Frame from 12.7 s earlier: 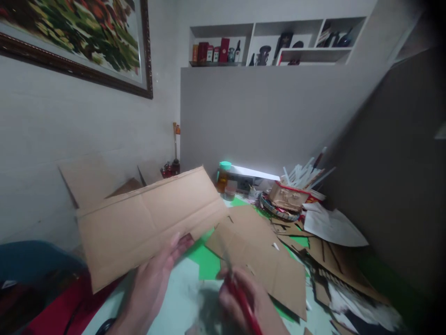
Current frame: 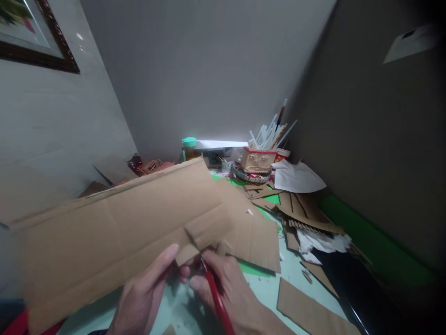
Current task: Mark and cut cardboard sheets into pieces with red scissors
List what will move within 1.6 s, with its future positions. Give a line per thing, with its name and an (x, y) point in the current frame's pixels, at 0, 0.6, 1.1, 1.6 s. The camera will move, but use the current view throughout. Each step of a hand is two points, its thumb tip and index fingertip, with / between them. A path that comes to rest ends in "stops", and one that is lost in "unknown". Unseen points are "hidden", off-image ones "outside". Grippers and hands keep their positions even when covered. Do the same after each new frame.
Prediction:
red-handled scissors: (210, 277) (206, 273) (197, 290) (179, 316)
large creased cardboard sheet: (125, 237) (96, 238) (70, 239) (88, 221)
right hand: (184, 280)/(183, 280) (184, 275)/(199, 280) (202, 304)/(190, 289) outside

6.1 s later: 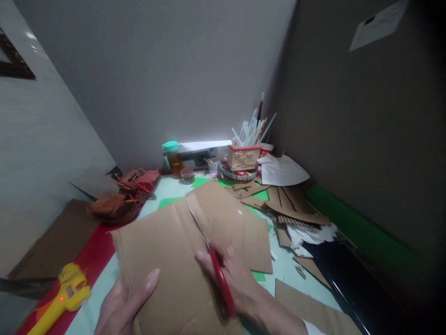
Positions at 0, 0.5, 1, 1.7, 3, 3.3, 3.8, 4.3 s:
red-handled scissors: (214, 259) (214, 283) (205, 312) (204, 308) (207, 317) (204, 313) (217, 318) (207, 313)
large creased cardboard sheet: (173, 274) (171, 317) outside outside outside outside outside outside
left hand: (161, 269)/(151, 248) (138, 250)/(132, 230) (166, 258)/(170, 254) (167, 264)/(165, 264) (167, 263)/(164, 274) (165, 264)/(162, 276) (178, 271)/(177, 285) (177, 271)/(177, 268)
right hand: (195, 250)/(210, 268) (190, 282)/(216, 296) (183, 312)/(206, 327) (177, 312)/(207, 320) (176, 320)/(205, 327) (176, 312)/(204, 327) (179, 328)/(197, 264) (175, 306)/(184, 291)

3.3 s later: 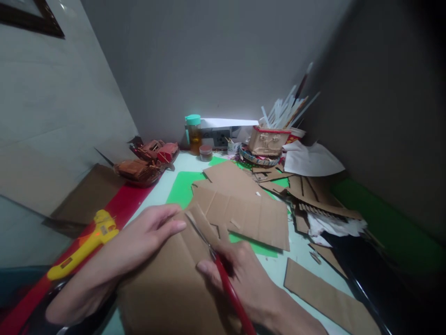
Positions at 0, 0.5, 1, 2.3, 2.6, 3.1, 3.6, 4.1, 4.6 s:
red-handled scissors: (221, 268) (233, 274) (223, 268) (228, 273) (226, 274) (228, 272) (225, 262) (246, 241) (246, 240)
large creased cardboard sheet: (171, 288) (182, 305) (177, 297) (188, 317) (185, 318) (190, 325) (190, 324) (187, 320) (172, 321)
left hand: (188, 222)/(184, 231) (201, 229)/(199, 240) (201, 227)/(198, 228) (210, 233)/(200, 244) (206, 235)/(200, 245) (211, 237)/(202, 250) (214, 240)/(205, 254) (200, 236)/(202, 230) (194, 226)/(178, 236)
right hand: (196, 262)/(220, 279) (200, 273)/(214, 229) (196, 257)/(202, 249) (198, 256)/(205, 254) (195, 264)/(207, 251) (202, 252)/(208, 259) (200, 252)/(208, 252) (216, 235)/(224, 222) (217, 244)/(223, 214)

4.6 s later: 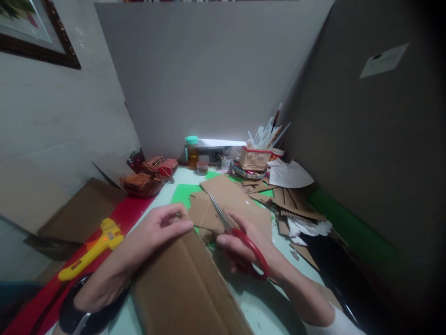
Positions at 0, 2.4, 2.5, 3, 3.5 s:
red-handled scissors: (236, 234) (224, 250) (221, 242) (224, 249) (223, 250)
large creased cardboard sheet: (181, 288) (135, 233) (137, 235) (159, 238) (165, 241)
left hand: (197, 220)/(183, 230) (127, 216)/(118, 204) (125, 210)/(123, 203) (161, 221)/(148, 212) (168, 231)/(150, 212)
right hand: (213, 236)/(218, 217) (208, 264)/(199, 250) (207, 266)/(199, 246) (202, 264)/(202, 224) (206, 250)/(204, 240)

